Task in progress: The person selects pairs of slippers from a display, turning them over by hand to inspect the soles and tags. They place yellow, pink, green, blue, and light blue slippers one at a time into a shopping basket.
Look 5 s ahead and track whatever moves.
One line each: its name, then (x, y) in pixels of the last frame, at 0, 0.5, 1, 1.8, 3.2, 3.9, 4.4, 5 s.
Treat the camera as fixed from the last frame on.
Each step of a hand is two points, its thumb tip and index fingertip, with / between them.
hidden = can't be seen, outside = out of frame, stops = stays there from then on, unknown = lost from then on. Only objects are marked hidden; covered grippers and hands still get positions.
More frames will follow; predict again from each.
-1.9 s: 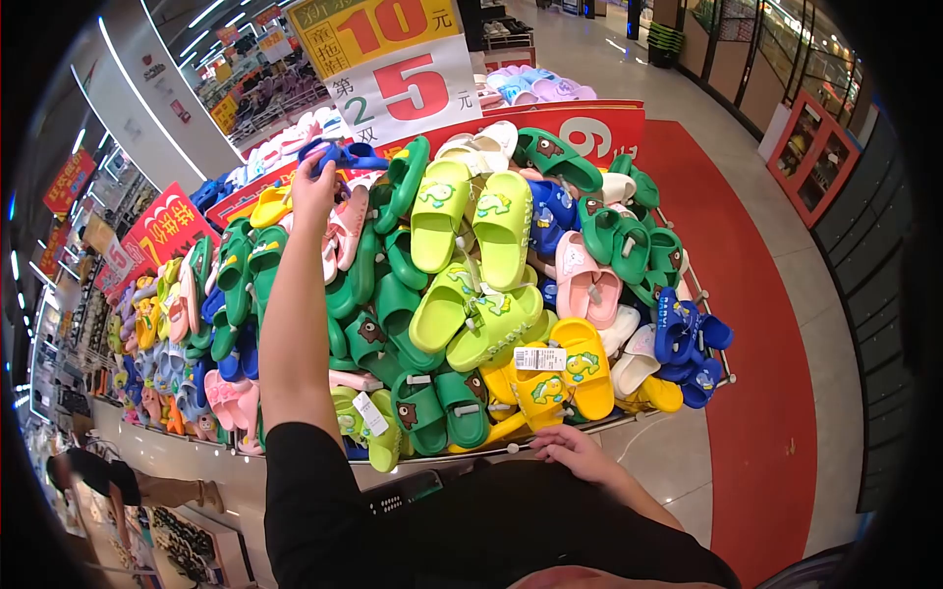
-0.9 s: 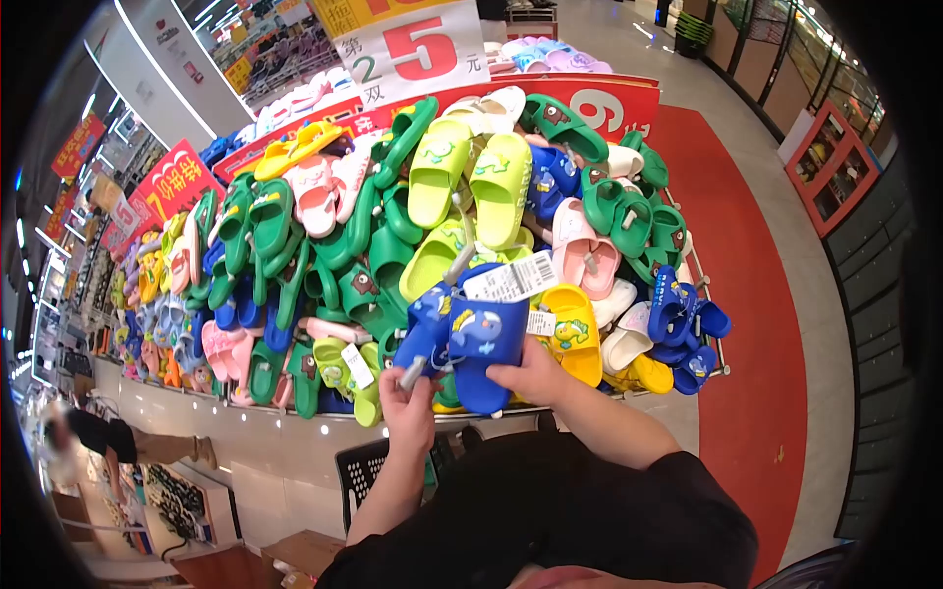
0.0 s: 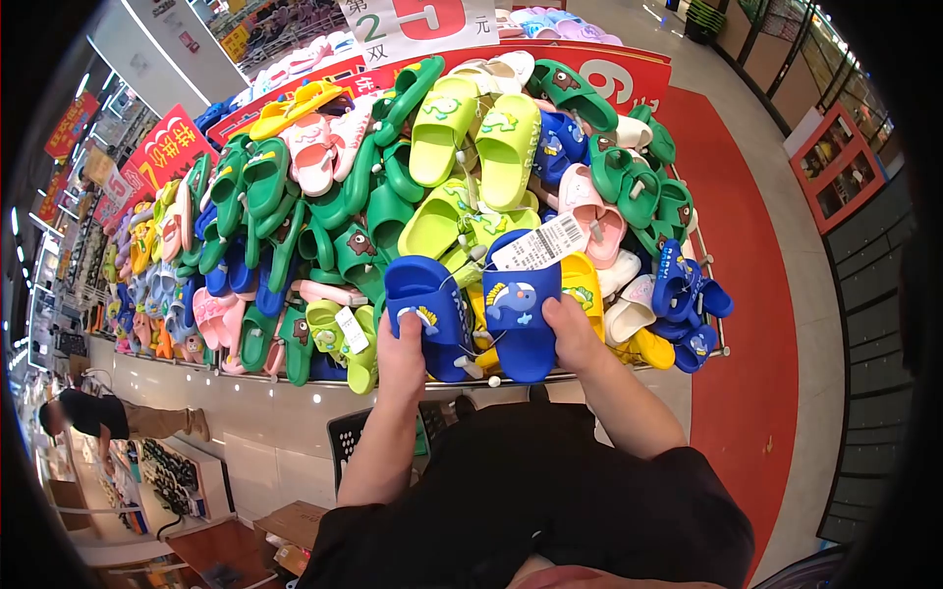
blue whale slippers pair: (474, 309) (474, 292) (419, 309) (396, 294) (454, 350) (427, 437) (398, 441) (410, 438)
left hand: (412, 309)/(422, 298) (455, 333)/(413, 282) (440, 318)/(379, 284) (383, 306)/(341, 279) (433, 369)/(401, 333) (429, 453)/(409, 445) (388, 448)/(392, 449) (404, 437)/(404, 441)
right hand: (545, 301)/(512, 298) (526, 302)/(496, 278) (446, 370)/(446, 303) (510, 269)/(476, 291) (493, 343)/(473, 314) (420, 433)/(417, 425) (392, 435)/(398, 425) (477, 440)/(479, 432)

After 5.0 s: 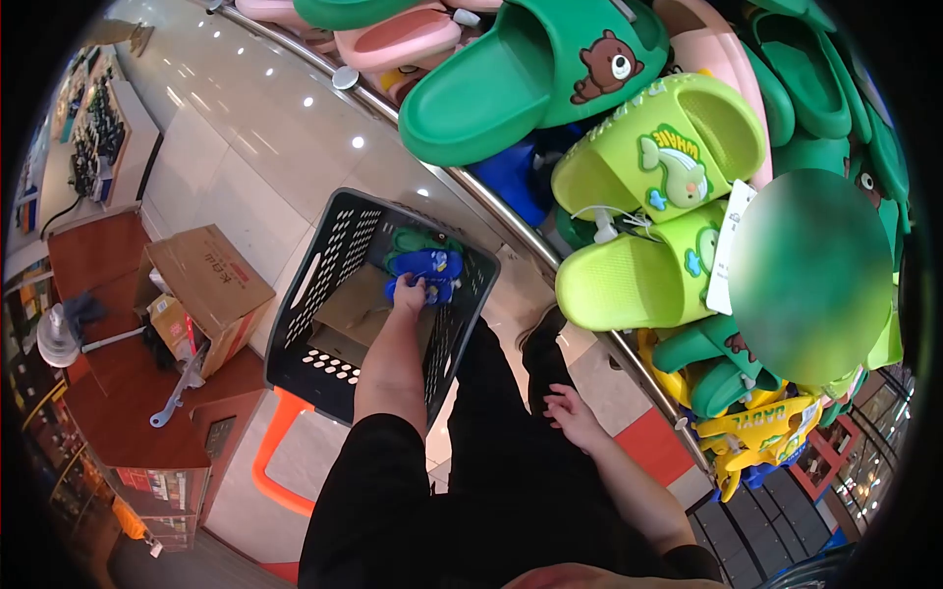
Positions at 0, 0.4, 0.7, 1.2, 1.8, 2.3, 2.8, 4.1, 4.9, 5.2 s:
lime green whale slippers pair: (903, 280) (903, 280) (903, 280) (903, 280) (903, 282) hidden (792, 464) (798, 532) (778, 469) (788, 490)
left hand: (424, 275)/(416, 275) (431, 346)/(426, 337) (512, 392)/(512, 378) (881, 385)/(898, 354) unknown
right hand: (551, 406)/(552, 388) (540, 437)/(536, 414) (613, 485)/(606, 452) (698, 491)/(704, 465) (725, 499)/(736, 473) (795, 512)/(815, 474) (791, 503)/(806, 435) (843, 520)/(850, 481) (729, 553)/(739, 509) (753, 542)/(718, 550)

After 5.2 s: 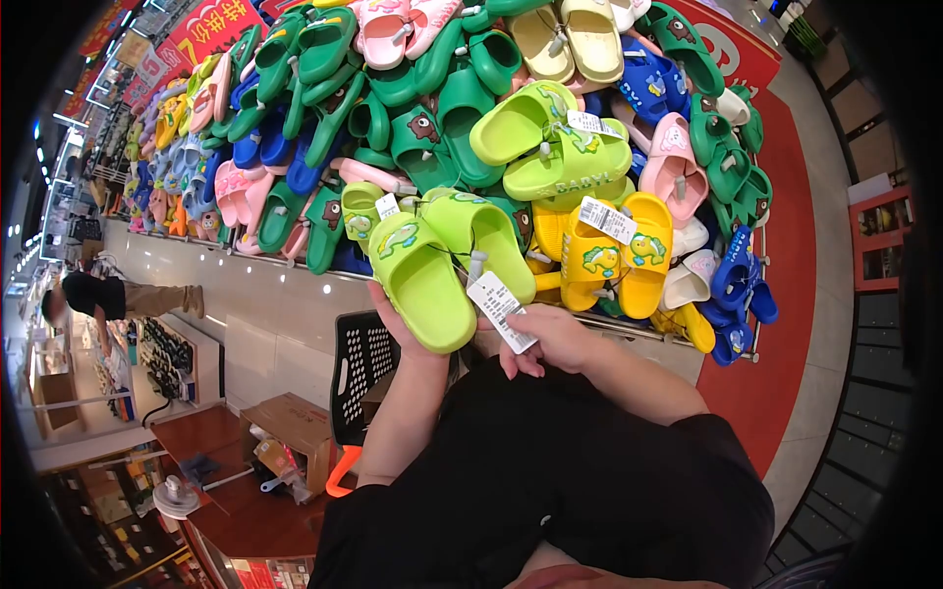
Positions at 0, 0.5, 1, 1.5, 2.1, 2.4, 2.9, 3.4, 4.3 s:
lime green whale slippers pair: (448, 265) (451, 269) (476, 278) (536, 291) (541, 290) (524, 302) (446, 311) (445, 349) (401, 341)
left hand: (370, 284)/(421, 239) (372, 284)/(430, 239) (387, 280)/(446, 237) (464, 264)/(507, 254) (481, 284)/(503, 258) (449, 310)/(458, 281) (423, 362)/(403, 332) (403, 359)/(403, 344) (388, 352)/(378, 356)
right hand: (510, 317)/(486, 340) (515, 329)/(498, 311) (593, 247)/(579, 215) (609, 239)/(604, 205) (565, 245)/(548, 209) (521, 256)/(514, 229) (408, 294)/(406, 273) (405, 327)/(409, 315) (484, 367)/(486, 350)

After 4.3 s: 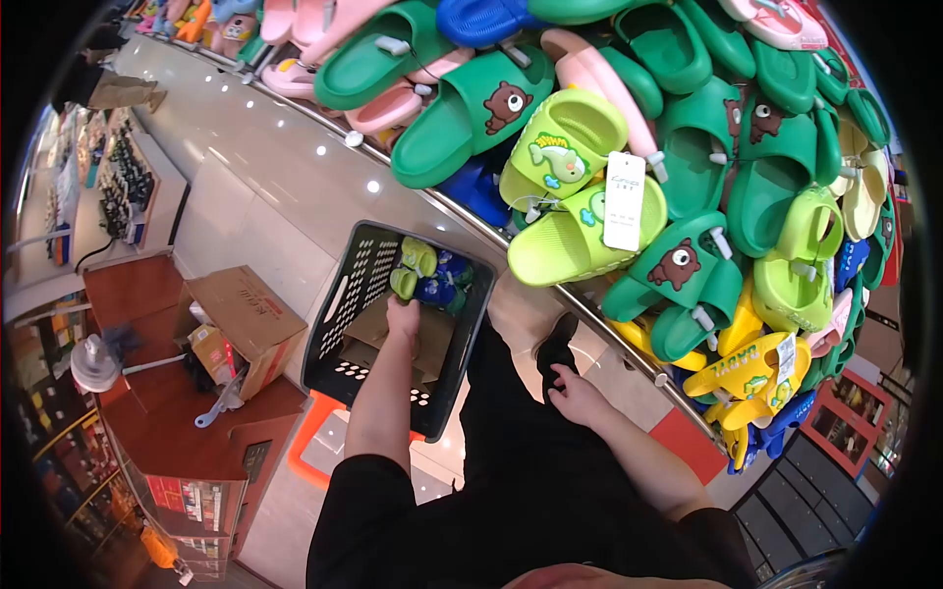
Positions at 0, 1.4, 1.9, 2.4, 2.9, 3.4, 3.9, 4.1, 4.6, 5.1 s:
lime green whale slippers pair: (411, 268) (283, 197) (283, 197) (283, 197) (283, 197) (283, 197) (283, 197) hidden hidden hidden
black shopping basket with orange handle: (395, 331) (390, 351) (294, 313) (240, 221) (253, 186) (228, 177) (156, 93) stops
left hand: (416, 301)/(397, 296) (433, 456)/(421, 451) (387, 352)/(388, 341) (292, 252)/(288, 251) (238, 282)/(238, 275) (217, 256)/(223, 248) (179, 143)/(195, 139) (223, 79)/(241, 78) unknown
right hand: (554, 392)/(558, 368) (577, 414)/(562, 391) (504, 398)/(498, 371) (454, 356)/(443, 321) (428, 215)/(417, 169) (688, 13)/(698, 2) unknown

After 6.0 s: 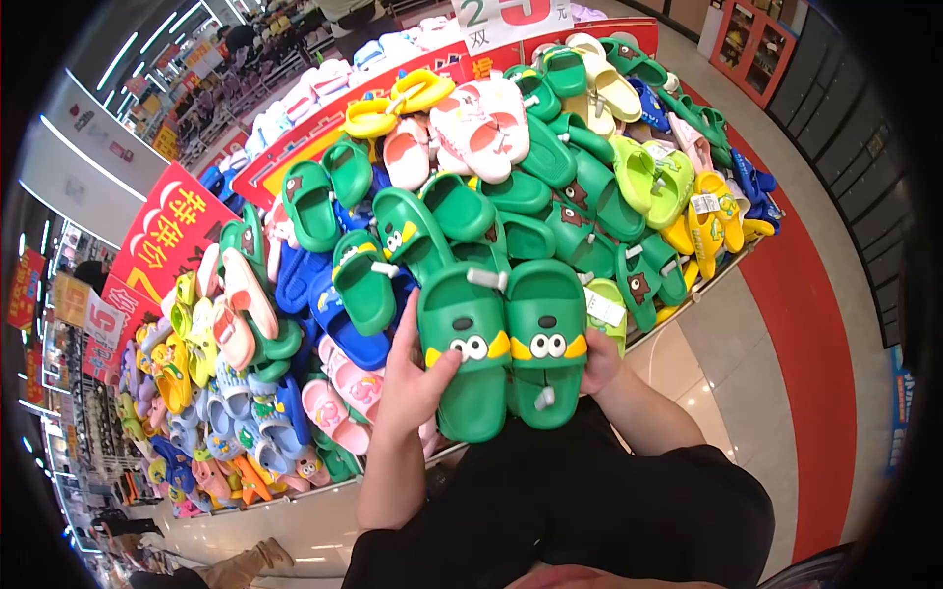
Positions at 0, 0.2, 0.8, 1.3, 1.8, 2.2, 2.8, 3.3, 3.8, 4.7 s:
green cartoon-eyed slippers pair: (504, 348) (510, 341) (524, 339) (519, 337) (515, 351) (509, 370) (510, 362) (468, 396) (422, 537) (420, 508)
left hand: (462, 353)/(423, 291) (473, 355)/(422, 289) (481, 352)/(451, 298) (464, 347)/(469, 328) (461, 352)/(480, 340) (474, 371)/(514, 357) (529, 395)/(523, 383) (506, 421)/(489, 411) (419, 544)/(418, 542) (427, 518)/(421, 522)
right hand: (594, 329)/(540, 318) (594, 328)/(542, 312) (611, 346)/(562, 314) (584, 394)/(541, 312) (564, 413)/(545, 323) (547, 438)/(538, 367) (590, 373)/(578, 329) (526, 387)/(509, 379) (482, 493)/(466, 484) (465, 482)/(461, 470)

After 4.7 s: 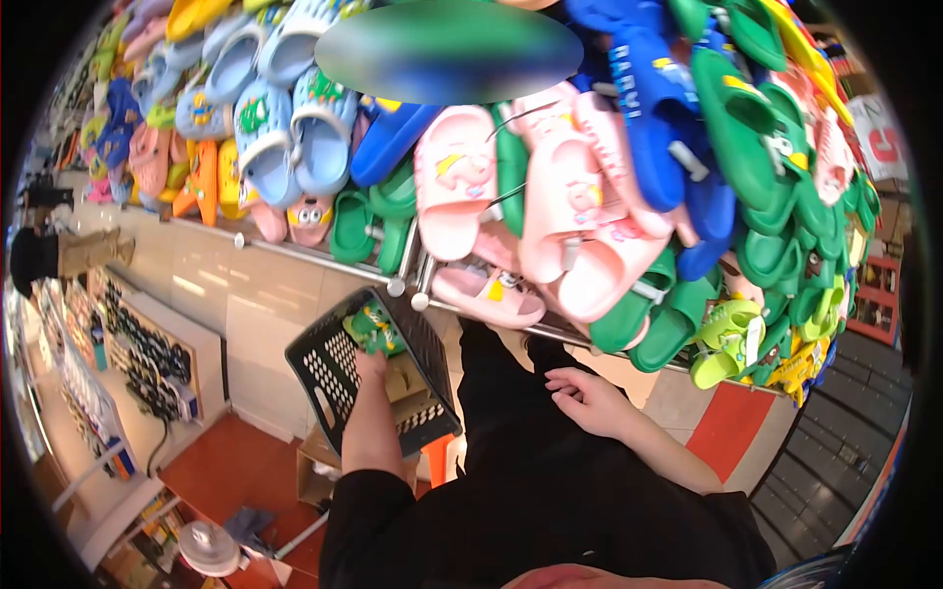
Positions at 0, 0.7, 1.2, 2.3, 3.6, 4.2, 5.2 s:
peach perforated slippers pair: outside outside outside (763, 291) (707, 274) (721, 275) (718, 308)
left hand: (379, 350)/(365, 347) (645, 231)/(637, 202) (644, 53)/(575, 44) (656, 390)/(654, 336) (725, 301)/(673, 230) (751, 327)/(739, 253) (765, 389)/(766, 307)
right hand: (560, 399)/(554, 376) (672, 381)/(663, 362) (709, 373)/(698, 358) (829, 380)/(816, 318) (795, 315)/(776, 272) (793, 333)/(772, 294) (749, 467)/(800, 377)

